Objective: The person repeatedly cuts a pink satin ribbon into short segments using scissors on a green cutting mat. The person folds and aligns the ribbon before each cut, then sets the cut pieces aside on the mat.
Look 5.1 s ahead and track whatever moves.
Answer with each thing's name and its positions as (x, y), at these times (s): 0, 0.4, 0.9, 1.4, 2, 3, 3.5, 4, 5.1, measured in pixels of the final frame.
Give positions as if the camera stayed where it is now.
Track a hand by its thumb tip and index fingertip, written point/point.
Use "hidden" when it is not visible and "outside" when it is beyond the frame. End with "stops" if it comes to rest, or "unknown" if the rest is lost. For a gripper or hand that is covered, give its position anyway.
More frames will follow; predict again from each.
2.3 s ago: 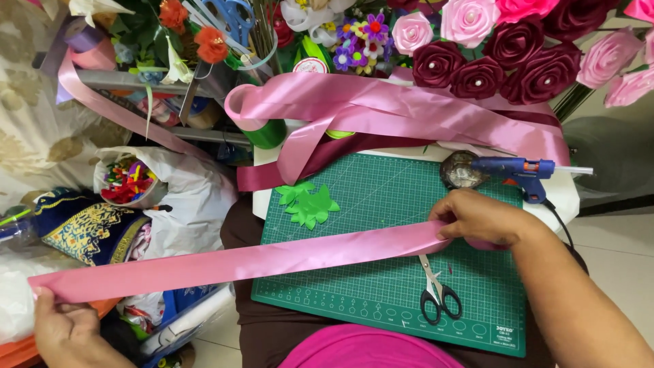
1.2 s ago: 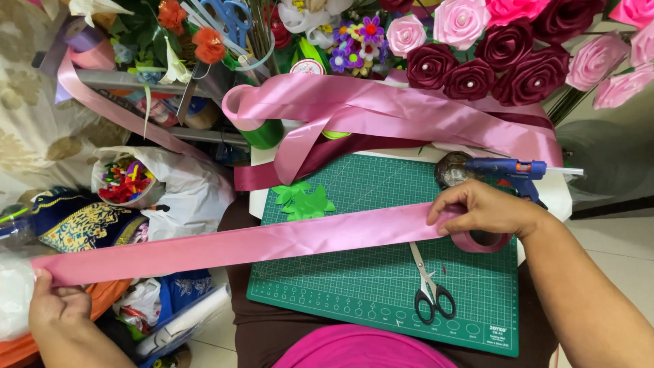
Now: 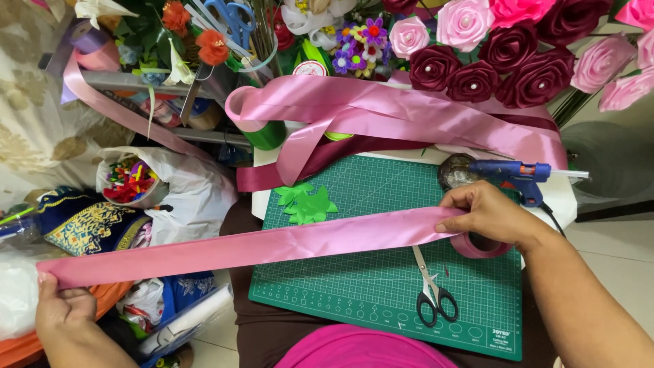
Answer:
black-handled scissors: (430, 289) (430, 289) (430, 289) (430, 289) (430, 289) (454, 308) (448, 326) (445, 312) (432, 287)
pink satin ribbon strip: (245, 248) (245, 248) (276, 258) (313, 247) (342, 253) (330, 262) stops
left hand: (47, 271)/(42, 273) (47, 273)/(45, 275) (128, 272)/(103, 279) (424, 242)/(421, 221) (402, 240)/(391, 241) (394, 238)/(390, 240) (396, 244)/(406, 238) (394, 244)/(397, 244) (393, 243)/(383, 244)
right hand: (436, 231)/(439, 225) (436, 224)/(441, 224) (437, 236)/(439, 235) (441, 232)/(440, 228) (452, 271)/(461, 259) (475, 336)/(477, 324) (456, 362)/(451, 351) (452, 334)/(436, 334) (432, 313)/(431, 314)

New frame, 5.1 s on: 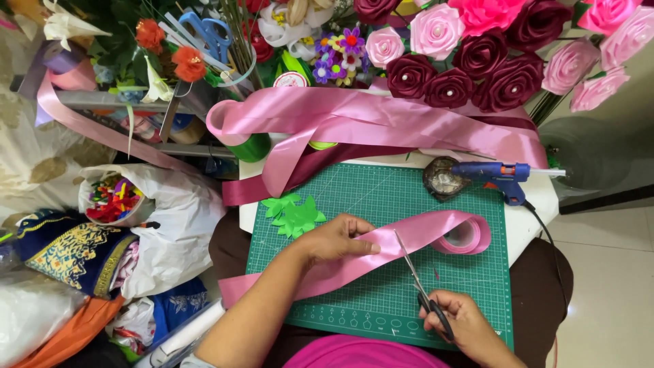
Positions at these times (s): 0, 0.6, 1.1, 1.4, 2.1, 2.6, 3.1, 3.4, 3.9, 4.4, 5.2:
black-handled scissors: (422, 291) (418, 288) (416, 286) (413, 285) (413, 290) (407, 297) stops
pink satin ribbon strip: (319, 278) (319, 279) (319, 280) (317, 282) (308, 276) (319, 300) (416, 175) (434, 117) (543, 94) (417, 315) (380, 287)
pink satin ribbon strip: hidden hidden hidden hidden (308, 275) (319, 298) (415, 175) (411, 120) (380, 111) stops
left hand: (380, 251)/(371, 253) (379, 255)/(374, 257) (377, 255)/(381, 254) (377, 261)/(380, 261) (364, 248)/(367, 236) (399, 294)/(402, 273) (250, 214)/(252, 208) (280, 68)/(286, 72) (308, 53)/(307, 49) (253, 279)/(251, 281) (385, 193)/(400, 166)
right hand: (424, 317)/(423, 318) (421, 310)/(420, 316) (415, 307)/(425, 316) (413, 308)/(424, 316) (424, 311)/(430, 296) (403, 292)/(410, 279) (599, 147)/(618, 143) (594, 125)/(599, 129) outside (623, 309)/(620, 302) (445, 268)/(456, 249)

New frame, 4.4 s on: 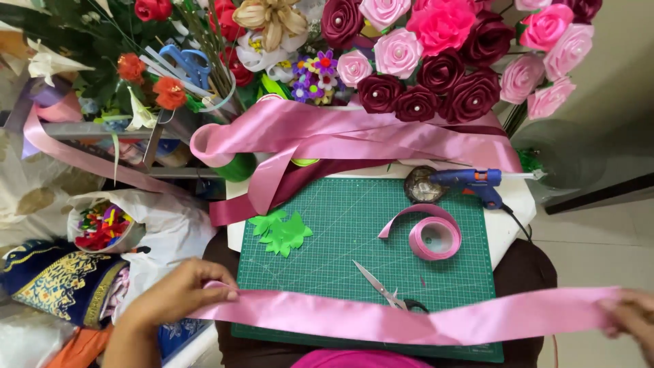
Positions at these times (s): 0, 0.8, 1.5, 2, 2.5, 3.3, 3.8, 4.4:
roll of pink satin ribbon: (434, 238) (429, 242) (477, 238) (481, 230) (478, 225) (477, 238) stops
pink satin ribbon strip: (404, 323) (366, 296) stops
left hand: (238, 297)/(236, 299) (365, 204)/(377, 176) unknown
right hand: (606, 304)/(603, 296) (428, 274)/(436, 254) (478, 270)/(486, 237) (391, 231)/(386, 208) (441, 268)/(453, 256) (316, 356)/(302, 271) (334, 306)/(334, 297) (341, 335)/(335, 328)

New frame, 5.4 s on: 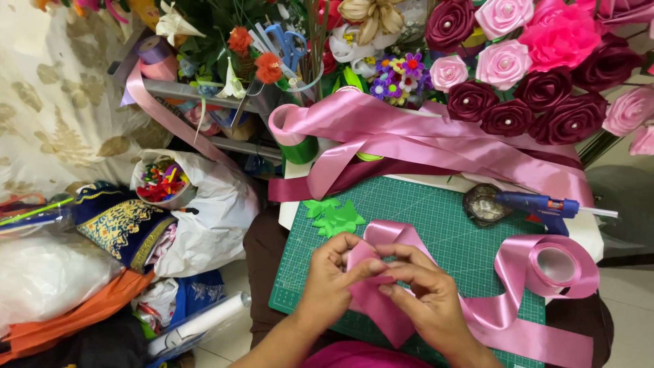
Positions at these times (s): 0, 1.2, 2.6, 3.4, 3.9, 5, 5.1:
pink satin ribbon strip: (401, 327) (390, 328) (301, 260) (269, 264) (264, 248) stops
left hand: (377, 262)/(367, 257) (374, 260)/(378, 256) (70, 176)/(79, 192) outside (14, 171)/(16, 168) (49, 233)/(47, 239) (47, 230)/(44, 240)
right hand: (384, 288)/(378, 281) (386, 276)/(390, 271) (344, 275)/(346, 265) (329, 313)/(321, 306) (430, 297)/(444, 304) (438, 278)/(434, 238) (436, 283)/(429, 248)

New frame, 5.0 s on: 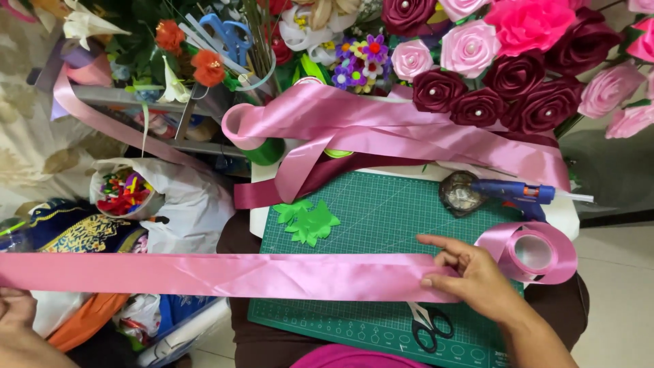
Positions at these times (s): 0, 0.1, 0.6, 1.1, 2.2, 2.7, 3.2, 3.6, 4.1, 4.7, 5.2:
black-handled scissors: (424, 318) (424, 318) (424, 318) (424, 318) (424, 318) (432, 315) (439, 342) (432, 341) (424, 321) (420, 314) (419, 316)
pink satin ribbon strip: (235, 275) (234, 279) (228, 284) (229, 288) (326, 277) (328, 275) (327, 278) (327, 280) (328, 287) stops
left hand: (0, 268)/outside outside outside/(1, 273) (7, 272)/(7, 275) (391, 259)/(387, 258) (385, 255)/(384, 253) (383, 262)/(379, 263) (383, 263)/(375, 265) (390, 269)/(376, 267) stops
right hand: (422, 280)/(416, 237) (421, 285)/(412, 247) (419, 285)/(427, 295) (421, 290)/(434, 303) (432, 302)/(438, 296) (447, 340)/(456, 330) outside/(440, 356) (431, 361)/(417, 356) (424, 351)/(413, 337) (421, 347)/(422, 343) (420, 352)/(421, 345)

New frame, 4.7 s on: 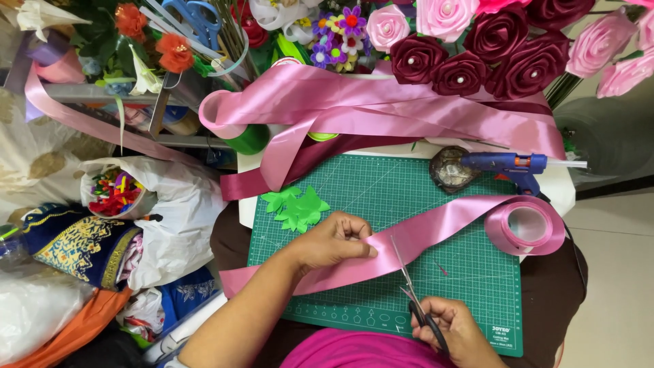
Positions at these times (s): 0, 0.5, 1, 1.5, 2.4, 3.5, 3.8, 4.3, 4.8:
pink satin ribbon strip: (315, 279) (315, 282) (314, 288) (297, 255) (349, 299) (420, 72) (421, 73) (436, 211) (393, 304)
pink satin ribbon strip: hidden hidden hidden (298, 252) (352, 281) (393, 84) (389, 80) (358, 87) (358, 87)
left hand: (377, 253)/(360, 251) (377, 256)/(361, 254) (380, 261)/(364, 261) (338, 216)/(330, 224) (345, 303)/(355, 283) (246, 64)/(241, 61) (252, 64)/(247, 62) (219, 215)/(220, 214) (273, 253)/(261, 229)
right hand: (414, 332)/(416, 327) (414, 336)/(415, 330) (406, 328)/(413, 327) (430, 319)/(434, 300) (458, 253)/(459, 248) (599, 92)/(599, 88) (638, 75)/(645, 72) outside (603, 277)/(618, 267)

